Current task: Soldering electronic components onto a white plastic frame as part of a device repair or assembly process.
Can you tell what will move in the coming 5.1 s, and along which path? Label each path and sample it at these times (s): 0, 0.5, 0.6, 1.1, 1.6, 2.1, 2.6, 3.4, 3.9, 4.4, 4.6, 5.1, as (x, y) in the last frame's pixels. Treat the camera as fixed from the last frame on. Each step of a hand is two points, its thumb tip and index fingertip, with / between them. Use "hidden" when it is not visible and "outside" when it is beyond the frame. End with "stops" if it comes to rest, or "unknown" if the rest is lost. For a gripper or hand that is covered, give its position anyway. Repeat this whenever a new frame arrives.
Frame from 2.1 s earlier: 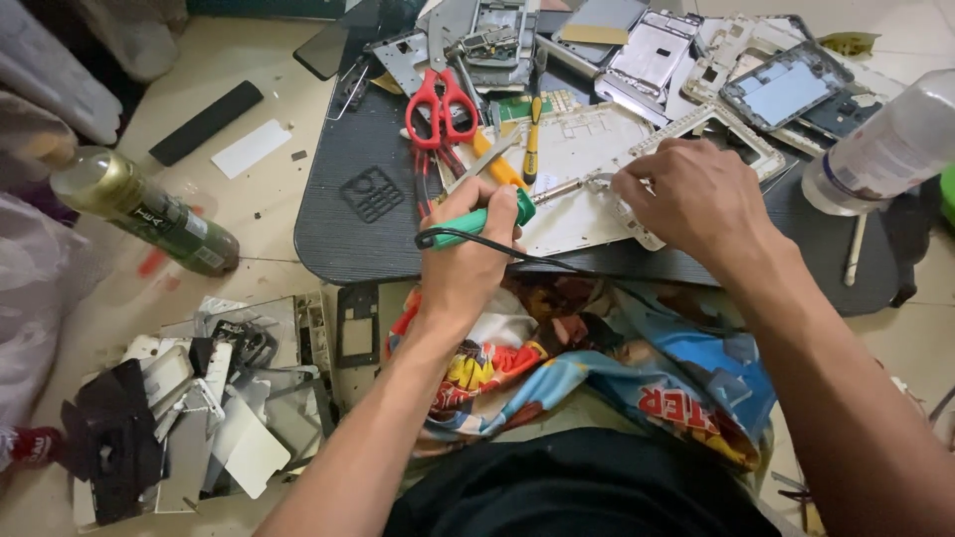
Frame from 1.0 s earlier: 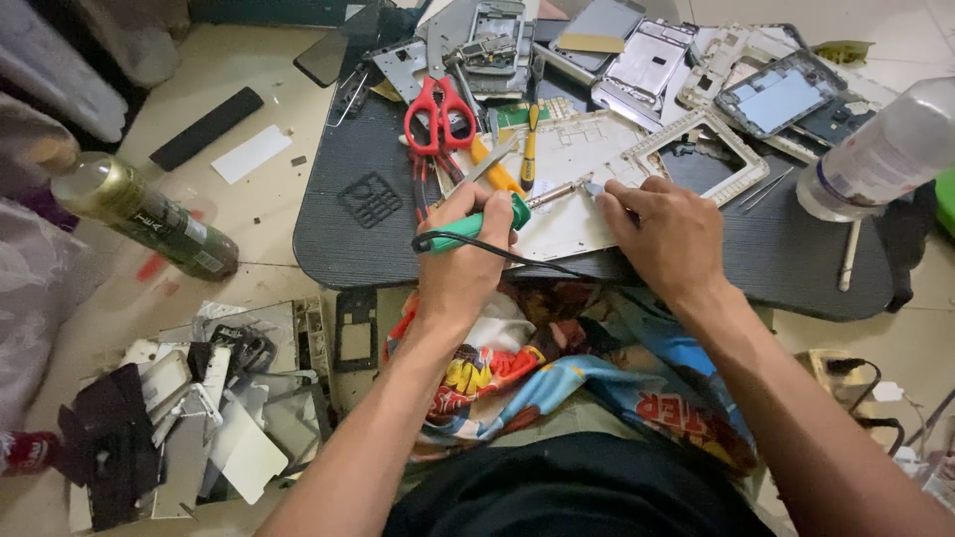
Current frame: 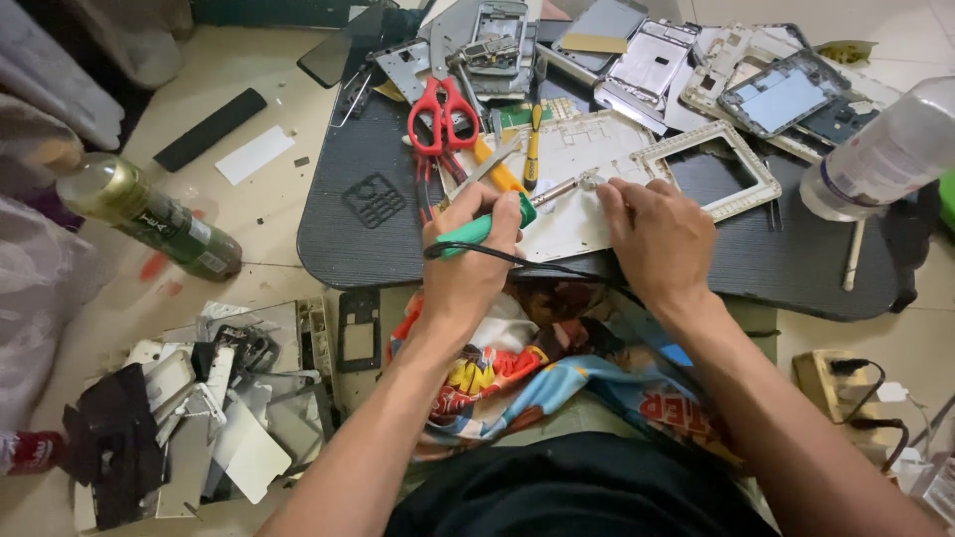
green soldering iron: (518, 212) (523, 209) (527, 210) (547, 216) (551, 218) (549, 218) (546, 221) (552, 218) (546, 212) (501, 178) (501, 185) (542, 195)
white plastic device frame: (686, 183) (689, 174) (689, 180) (682, 199) (684, 201) (683, 201) (684, 201) (688, 202) (686, 205) (693, 205) stops
thin metal scalpel blade: (601, 186) (633, 148) (633, 150) (638, 161) (634, 159) (634, 161) (633, 159) (638, 163) (636, 166) (642, 166) (646, 167) (658, 169)
left hand: (508, 192)/(515, 218) (534, 192)/(529, 204) (538, 194)/(531, 208) (568, 205)/(553, 216) (564, 209)/(552, 221) (563, 208)/(548, 221) (556, 211)/(547, 223) (555, 199)/(549, 221) (559, 196)/(548, 215) (503, 150)/(502, 179) (502, 157)/(498, 189) (567, 210)/(556, 169)
right hand: (604, 186)/(610, 185) (624, 190)/(657, 177) (613, 193)/(650, 181) (604, 189)/(645, 185) (610, 189)/(644, 185) (610, 187)/(643, 185) (612, 185)/(644, 186) (615, 184)/(645, 185) (614, 188)/(645, 188) (618, 195)/(655, 190) (621, 202)/(662, 197) (636, 196)/(678, 196)

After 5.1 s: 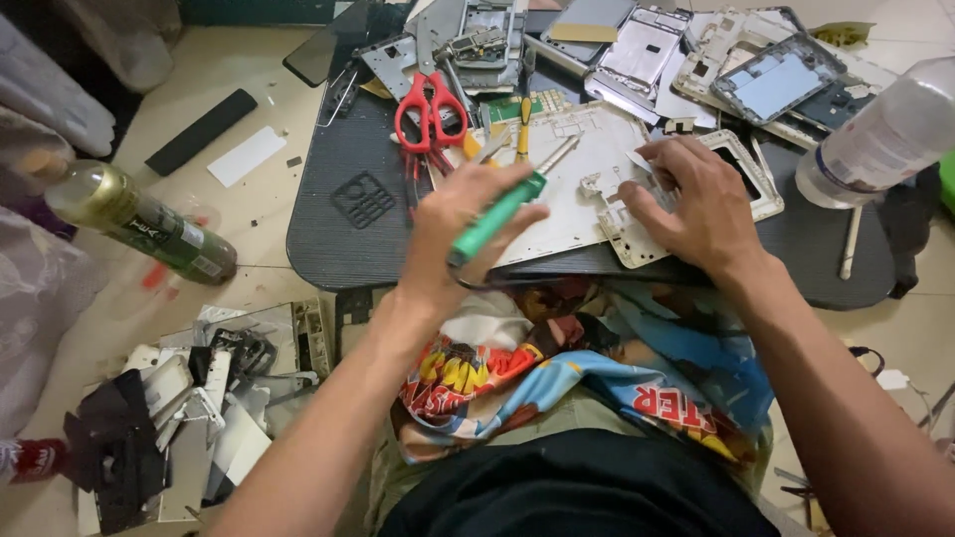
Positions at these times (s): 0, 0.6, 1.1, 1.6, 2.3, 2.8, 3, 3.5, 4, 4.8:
green soldering iron: (522, 194) (582, 157) (572, 160) stops
white plastic device frame: (685, 195) (686, 203) (686, 200) (686, 200) (686, 203) (686, 205) (686, 206) (687, 201) (692, 222) (700, 231)
thin metal scalpel blade: (643, 164) (670, 142) (696, 120) (621, 157) (568, 235) (572, 225) (581, 231) (587, 228) (590, 211) (604, 201)
left hand: (551, 208)/(539, 168) (576, 150)/(605, 144) (562, 135)/(585, 136) (592, 197)/(592, 177) (564, 232)/(552, 244) (566, 224)/(560, 233) (568, 223)/(564, 234) (596, 229)/(572, 254) (586, 221)/(585, 232) (599, 214)/(605, 223)
right hand: (622, 191)/(664, 190) (708, 146)/(678, 156) (703, 129)/(671, 142) (621, 160)/(605, 191) (603, 238)/(605, 190) (600, 234)/(606, 190) (594, 238)/(606, 190) (621, 224)/(612, 175) (609, 214)/(623, 194) (641, 210)/(639, 193)

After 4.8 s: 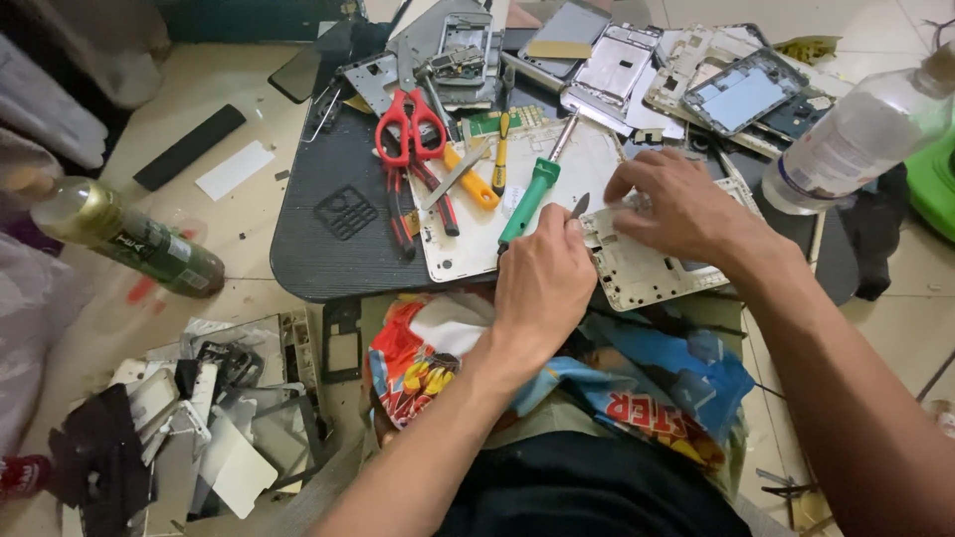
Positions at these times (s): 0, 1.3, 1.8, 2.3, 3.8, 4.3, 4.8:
white plastic device frame: (671, 240) (672, 287) (683, 299) (658, 294) stops
thin metal scalpel blade: (575, 213) (579, 211) (584, 214) (597, 201) (623, 202) (621, 203) (618, 188)
left hand: (570, 226)/(577, 234) (574, 219)/(569, 235) (582, 225)/(570, 236) (590, 211)/(589, 225) (618, 201)/(600, 220) (611, 206)/(598, 226) (606, 189)/(596, 214)
right hand: (614, 220)/(612, 204) (582, 237)/(621, 210) (607, 202)/(664, 206) (637, 159)/(654, 202) (638, 216)/(645, 203) (636, 219)/(646, 206) (637, 216)/(643, 195)

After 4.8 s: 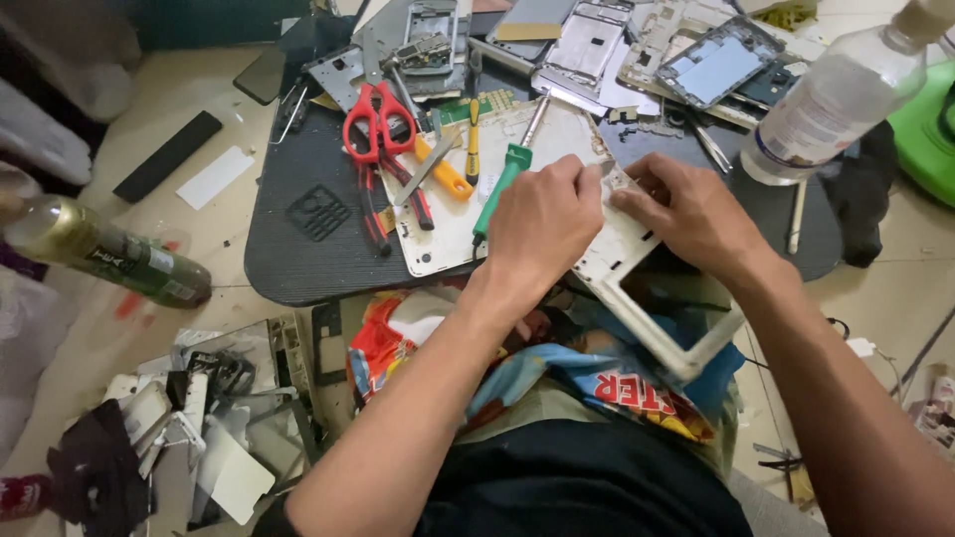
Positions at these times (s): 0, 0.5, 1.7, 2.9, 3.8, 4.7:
white plastic device frame: (649, 273) (669, 244) (658, 241) (673, 249) stops
thin metal scalpel blade: (598, 172) (489, 187) (461, 235) stops
silver metal tweezers: (427, 166) (427, 166) (414, 174) (572, 210) hidden hidden
left hand: (585, 174)/(579, 200) (488, 195)/(481, 194) (420, 194)/(421, 190) (565, 220)/(551, 231) (566, 210)/(576, 218) (553, 213)/(557, 220)
right hand: (622, 200)/(628, 178) (614, 193)/(610, 170) (595, 186)/(600, 179) (607, 200)/(603, 194) (608, 195)/(608, 198) (606, 191)/(603, 188)

